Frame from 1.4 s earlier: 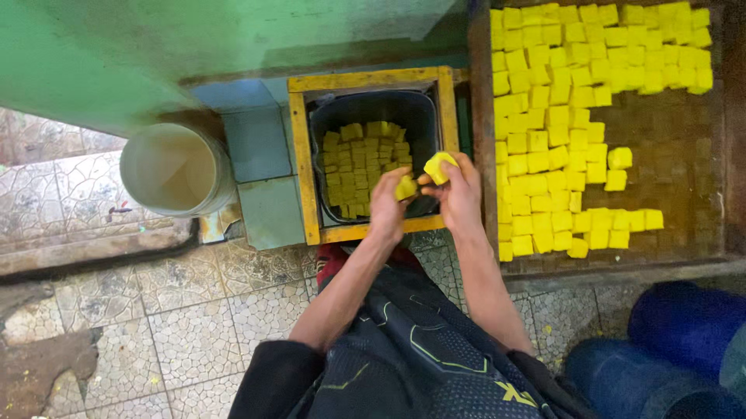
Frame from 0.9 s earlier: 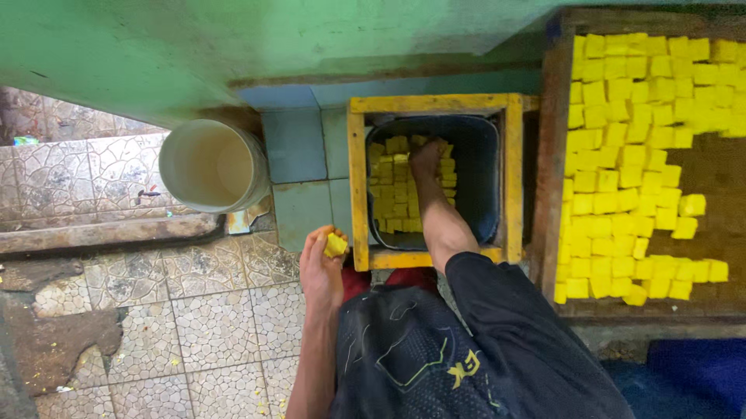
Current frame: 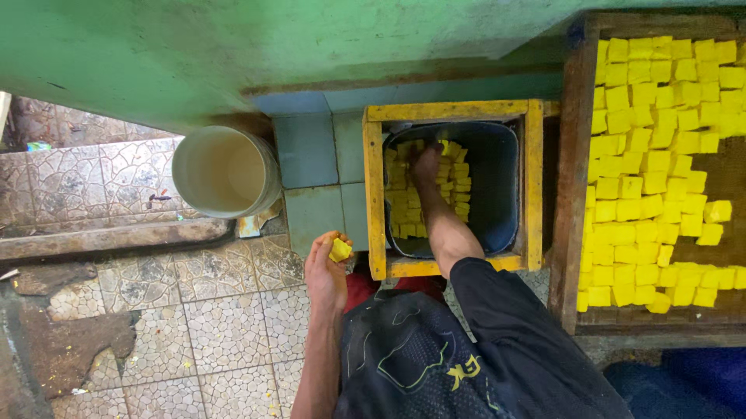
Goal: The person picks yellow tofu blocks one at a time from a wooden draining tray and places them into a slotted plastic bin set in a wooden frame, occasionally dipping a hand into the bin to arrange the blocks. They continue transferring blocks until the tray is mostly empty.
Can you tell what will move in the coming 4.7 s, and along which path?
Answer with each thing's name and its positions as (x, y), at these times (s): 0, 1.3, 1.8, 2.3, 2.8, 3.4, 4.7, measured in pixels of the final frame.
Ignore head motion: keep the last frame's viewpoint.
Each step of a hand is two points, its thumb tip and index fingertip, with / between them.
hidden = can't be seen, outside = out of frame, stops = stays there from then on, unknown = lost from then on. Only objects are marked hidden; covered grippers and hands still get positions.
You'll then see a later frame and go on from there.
yellow wooden frame with dark plastic bin: (453, 189) (454, 180) (453, 200) (450, 206) (450, 217) (408, 228) (326, 237)
yellow tofu block: (340, 249) (344, 249) (338, 245) (342, 219) (348, 230) (326, 244) (228, 247)
left hand: (327, 240)/(334, 234) (346, 229)/(353, 215) (348, 203)/(368, 217) (381, 192)/(371, 206) (391, 210)/(381, 220) (362, 222)/(367, 227) (248, 234)/(264, 227)
right hand: (417, 134)/(435, 135) (368, 204)/(395, 184) (359, 220)/(383, 220) (358, 217)/(382, 222) (363, 226)/(388, 237) (343, 237)/(371, 248) (229, 260)/(256, 266)

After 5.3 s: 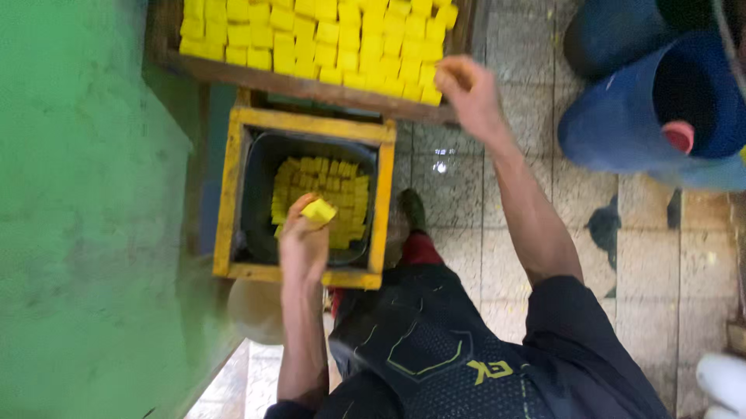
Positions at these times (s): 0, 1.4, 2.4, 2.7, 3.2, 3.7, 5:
yellow tofu block: (318, 212) (385, 17) (353, 90) (321, 90) hidden hidden hidden
handful of yellow tofu blocks: hidden outside (344, 80) (320, 72) (281, 177) (319, 213) hidden
left hand: (315, 221)/(313, 195) (385, 6)/(371, 12) (319, 92)/(327, 67) (286, 105)/(297, 69) (241, 187)/(240, 170) (255, 293)/(242, 289) outside
right hand: (435, 79)/(434, 71) outside outside (346, 57)/(332, 29) (274, 184)/(255, 170) (322, 228)/(308, 225) outside

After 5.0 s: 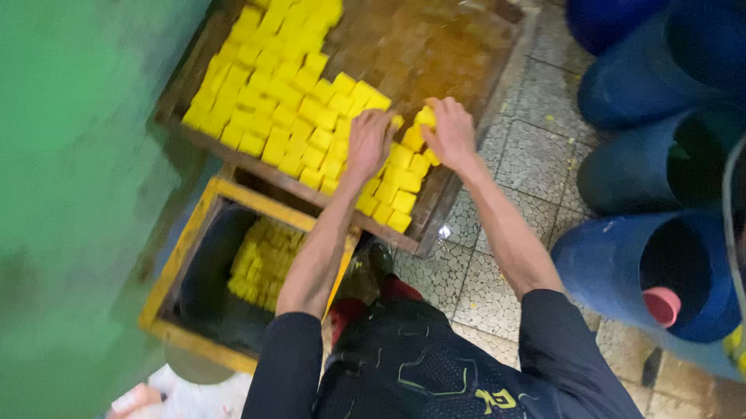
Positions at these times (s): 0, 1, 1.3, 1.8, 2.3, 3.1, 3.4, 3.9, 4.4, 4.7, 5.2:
handful of yellow tofu blocks: (423, 123) (252, 264) (246, 254) hidden hidden hidden hidden hidden hidden hidden hidden
handful of yellow tofu blocks: hidden (436, 128) (436, 128) (446, 131) (407, 148) (371, 198) (360, 201) (323, 183) (272, 203) (246, 242) (288, 262)
left hand: (391, 123)/(393, 108) (180, 373)/(184, 356) (194, 330)/(197, 316) (298, 230)/(302, 222) (357, 207)/(362, 202) (351, 186)/(374, 178) (340, 189)/(360, 179) (320, 195)/(315, 169) (230, 211)/(251, 173) (202, 240)/(206, 209) (184, 341)/(168, 330)
right hand: (423, 128)/(428, 107) (257, 280)/(244, 267) (256, 269)/(244, 259) (450, 128)/(454, 115) (405, 154)/(409, 138) (423, 168)/(426, 154) (405, 177)/(410, 157) (367, 176)/(369, 140) (294, 238)/(281, 189) (236, 244)/(234, 205) (298, 274)/(271, 253)

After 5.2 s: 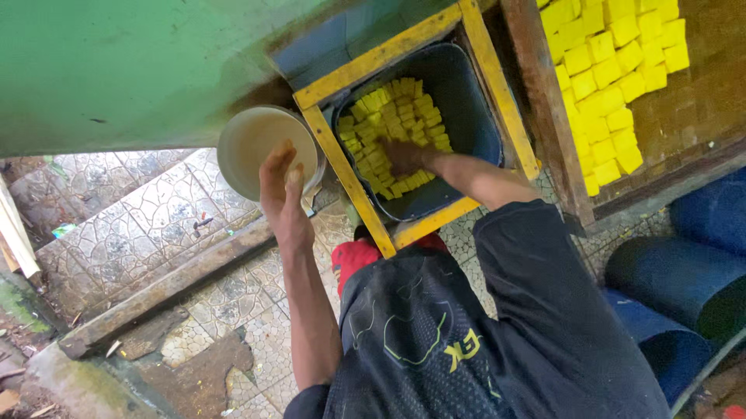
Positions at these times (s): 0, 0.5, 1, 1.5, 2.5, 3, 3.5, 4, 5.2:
handful of yellow tofu blocks: hidden hidden (647, 45) (647, 32) (523, 26) (391, 84) (383, 80) (364, 95) hidden
yellow tofu block: hidden hidden hidden hidden hidden (392, 110) (384, 119) (347, 164) (564, 15)
left hand: (300, 170)/(283, 147) (421, 127)/(421, 104) (565, 97)/(568, 92) (605, 36)/(604, 44) outside (348, 78)/(378, 49) (364, 99)/(372, 79) (339, 161)/(341, 142) (572, 13)/outside
right hand: (388, 171)/(372, 132) (508, 95)/(506, 80) (650, 43)/(667, 41) (640, 25)/(658, 28) (615, 14)/outside (392, 109)/(393, 36) (376, 82)/(367, 60) (361, 127)/(352, 110) outside

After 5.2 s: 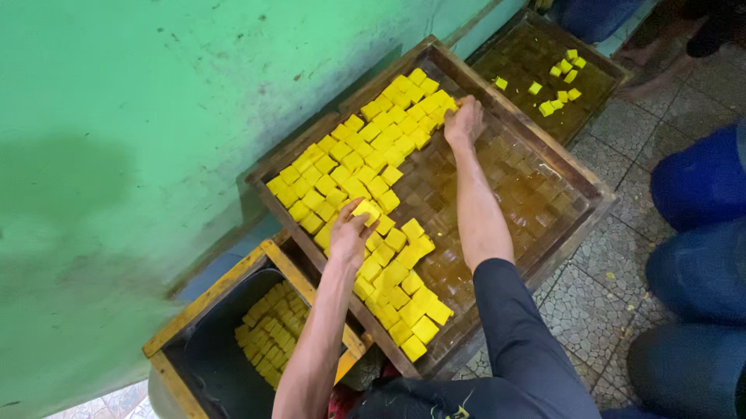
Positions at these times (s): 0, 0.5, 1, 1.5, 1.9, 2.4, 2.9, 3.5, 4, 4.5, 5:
yellow tofu block: (366, 213) (379, 186) (355, 208) (341, 233) hidden hidden hidden hidden hidden hidden hidden
handful of yellow tofu blocks: (449, 108) (427, 118) (352, 198) (337, 214) (319, 226) (264, 274) (309, 318) hidden hidden hidden hidden
yellow tofu block: hidden hidden hidden hidden hidden hidden (420, 222) (420, 222) (415, 227) (390, 231) (283, 299)
left hand: (367, 212)/(361, 195) (379, 181)/(374, 169) (329, 192)/(341, 181) (312, 210)/(324, 192) (275, 226)/(307, 200) (223, 257)/(238, 238) (163, 354)/(166, 340) (266, 280)/(267, 269) (367, 256)/(370, 248) (289, 258)/(292, 249) (161, 359)/(166, 347)
right hand: (447, 104)/(461, 95) (421, 111)/(440, 101) (377, 168)/(374, 154) (400, 127)/(413, 115) (326, 240)/(322, 215) (255, 275)/(254, 256) (305, 339)/(296, 310) (423, 202)/(433, 204) (411, 231)/(426, 220) (380, 239)/(390, 221) (281, 308)/(277, 283)

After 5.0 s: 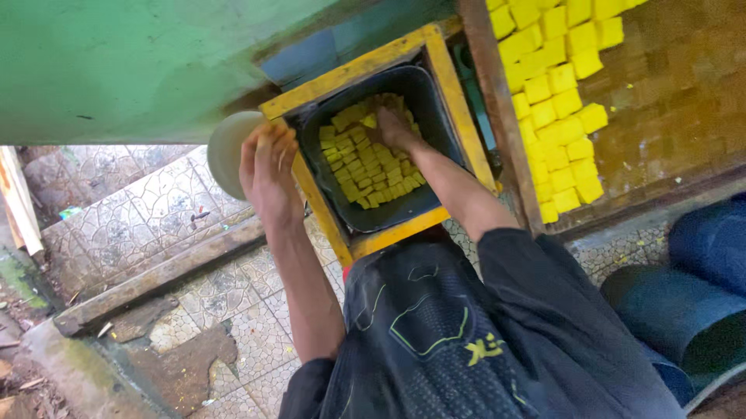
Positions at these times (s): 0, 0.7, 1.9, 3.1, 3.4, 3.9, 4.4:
handful of yellow tofu blocks: hidden hidden hidden (430, 65) (434, 82) (435, 91) (444, 86)
left hand: (264, 138)/(266, 126) (365, 94)/(371, 87) (497, 69)/(497, 63) (402, 53)/(418, 45) (415, 70)/(426, 60) (420, 76)/(427, 65) (427, 73)/(435, 64)
right hand: (362, 129)/(364, 98) outside outside outside outside outside outside

